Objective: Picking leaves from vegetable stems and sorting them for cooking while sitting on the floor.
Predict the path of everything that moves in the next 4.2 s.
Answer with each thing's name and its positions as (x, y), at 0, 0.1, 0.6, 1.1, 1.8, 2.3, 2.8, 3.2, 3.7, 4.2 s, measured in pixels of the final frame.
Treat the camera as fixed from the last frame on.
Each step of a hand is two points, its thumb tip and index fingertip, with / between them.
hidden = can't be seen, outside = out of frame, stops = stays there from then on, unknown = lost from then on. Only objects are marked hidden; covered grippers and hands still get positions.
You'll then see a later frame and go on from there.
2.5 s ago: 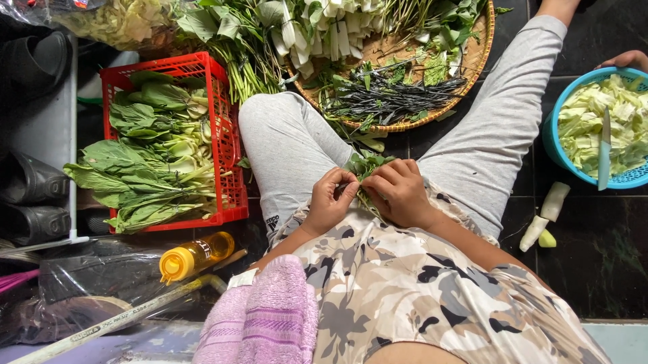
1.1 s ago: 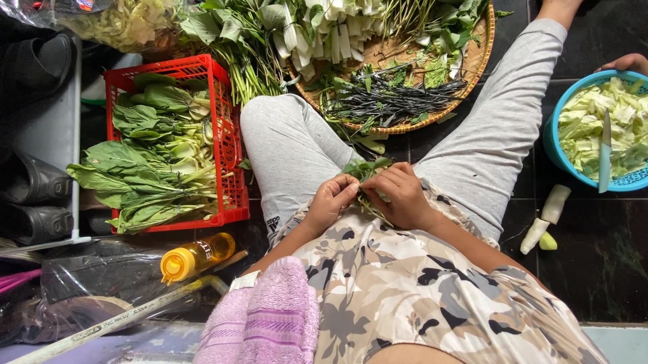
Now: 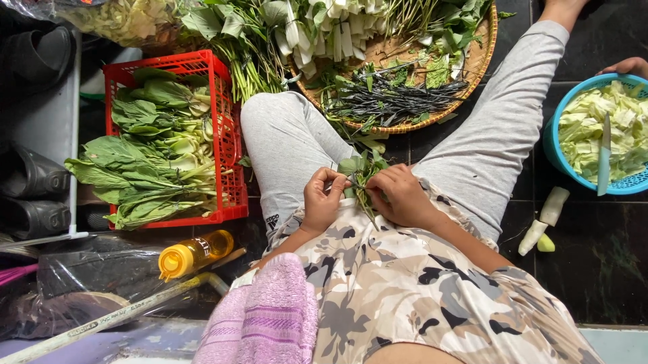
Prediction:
bunch of leafy green stems: (362, 177) (363, 177) (363, 142) (356, 151) outside (248, 21) stops
left hand: (343, 175)/(343, 179) (342, 175)/(343, 179) (370, 194)/(369, 194) (383, 177)/(371, 165) (289, 42)/(274, 32) (349, 105)/(332, 106) (354, 101)/(353, 101) (340, 97)/(342, 98) (331, 94)/(324, 90) (359, 111)/(357, 86)
right hand: (369, 190)/(371, 189) (372, 191)/(374, 191) (371, 185)/(366, 171) (368, 180)/(372, 174) (376, 188)/(375, 161) (372, 188)/(369, 171) (379, 163)/(379, 148) (368, 153)/(372, 156) (415, 103)/(419, 92) (461, 82)/(460, 71)

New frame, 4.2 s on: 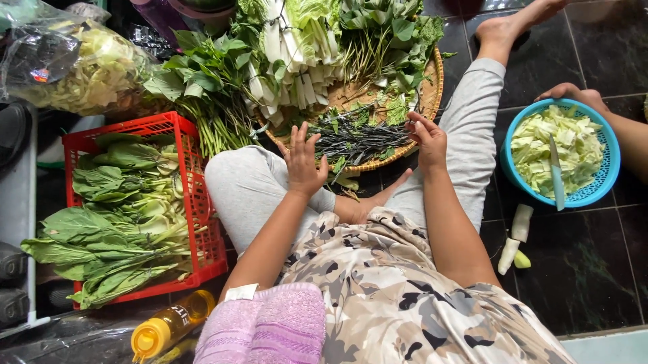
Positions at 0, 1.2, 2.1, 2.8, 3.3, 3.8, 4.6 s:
bunch of leafy green stems: hidden (385, 27) (380, 14) (313, 113) (319, 160) (333, 164) (341, 179)
thin black twist tie: (410, 123) (342, 156) (329, 144) hidden hidden hidden hidden
left hand: (325, 156)/(320, 135) (337, 150)/(344, 159) (328, 138)/(333, 144) (335, 148)/(335, 154) (349, 166)/(352, 186) (345, 177)/(355, 189) (334, 208)/(324, 212)
right hand: (416, 122)/(414, 111) (375, 121)/(377, 112) (382, 45)/(379, 44) (345, 137)/(342, 151) (342, 197)/(345, 180) (354, 188)/(356, 182) (341, 209)/(348, 204)

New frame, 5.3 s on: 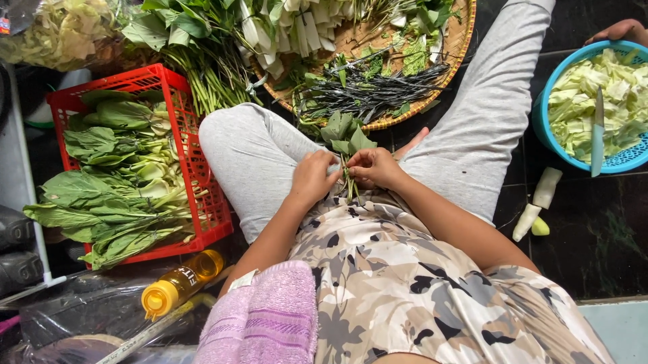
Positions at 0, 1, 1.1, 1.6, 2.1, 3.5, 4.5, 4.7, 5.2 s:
thin black twist tie: (344, 168) hidden hidden (348, 163) hidden (348, 158) (348, 144) (354, 152) (358, 159)
left hand: (340, 173)/(336, 164) (352, 162)/(353, 156) (352, 164)/(352, 158) (350, 162)/(348, 160) (351, 163)/(351, 162) (346, 157)/(346, 159) (331, 140)/(330, 145) (337, 143)/(336, 148) (351, 158)/(354, 155)
right hand: (349, 170)/(348, 164) (352, 167)/(349, 166) (351, 165)/(350, 165) (352, 158)/(352, 157) (352, 158)/(355, 143) (349, 158)/(349, 153) (378, 124)/(377, 129) (376, 128)/(378, 132) (363, 145)/(366, 146)

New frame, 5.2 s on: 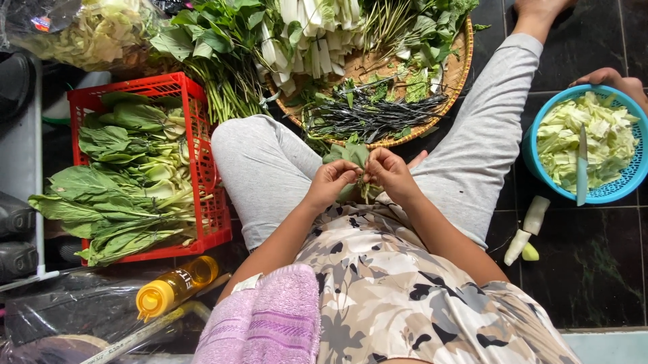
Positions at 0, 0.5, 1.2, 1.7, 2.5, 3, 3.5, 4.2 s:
left hand: (357, 171)/(359, 169) (361, 181)/(364, 178) (360, 185)/(358, 183) (351, 177)/(352, 175) (351, 172)/(351, 171) (351, 172)/(350, 170) (346, 166)/(346, 166) (348, 163)/(346, 163)
right hand: (368, 160)/(371, 161) (364, 164)/(367, 167) (361, 186)/(364, 182) (353, 179)/(355, 175) (356, 178)/(356, 176) (354, 180)/(356, 177) (365, 190)/(370, 190) (363, 170)/(359, 183)

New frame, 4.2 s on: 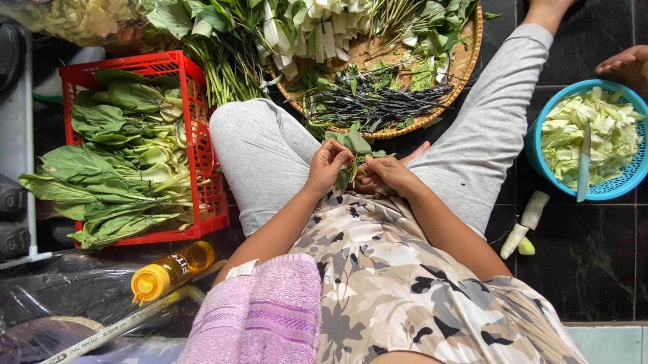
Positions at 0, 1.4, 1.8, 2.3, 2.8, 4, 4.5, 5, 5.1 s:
bunch of leafy green stems: (353, 152) (367, 133) (368, 129) stops
left hand: (348, 150)/(346, 150) (355, 161)/(358, 164) stops
right hand: (363, 157)/(359, 171) (378, 144)/(377, 138) (367, 150)/(360, 145) (363, 155)/(363, 152) (361, 156)/(364, 153) (359, 154)/(359, 151) (362, 153)/(364, 158) stops

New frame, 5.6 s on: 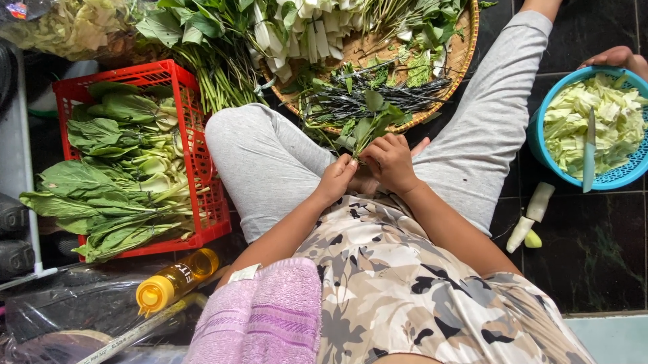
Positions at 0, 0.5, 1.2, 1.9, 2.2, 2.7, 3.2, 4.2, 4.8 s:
bunch of leafy green stems: (368, 127) (363, 124) (362, 122) (362, 125) (362, 124) (362, 124) (363, 124) (375, 134) (369, 143)

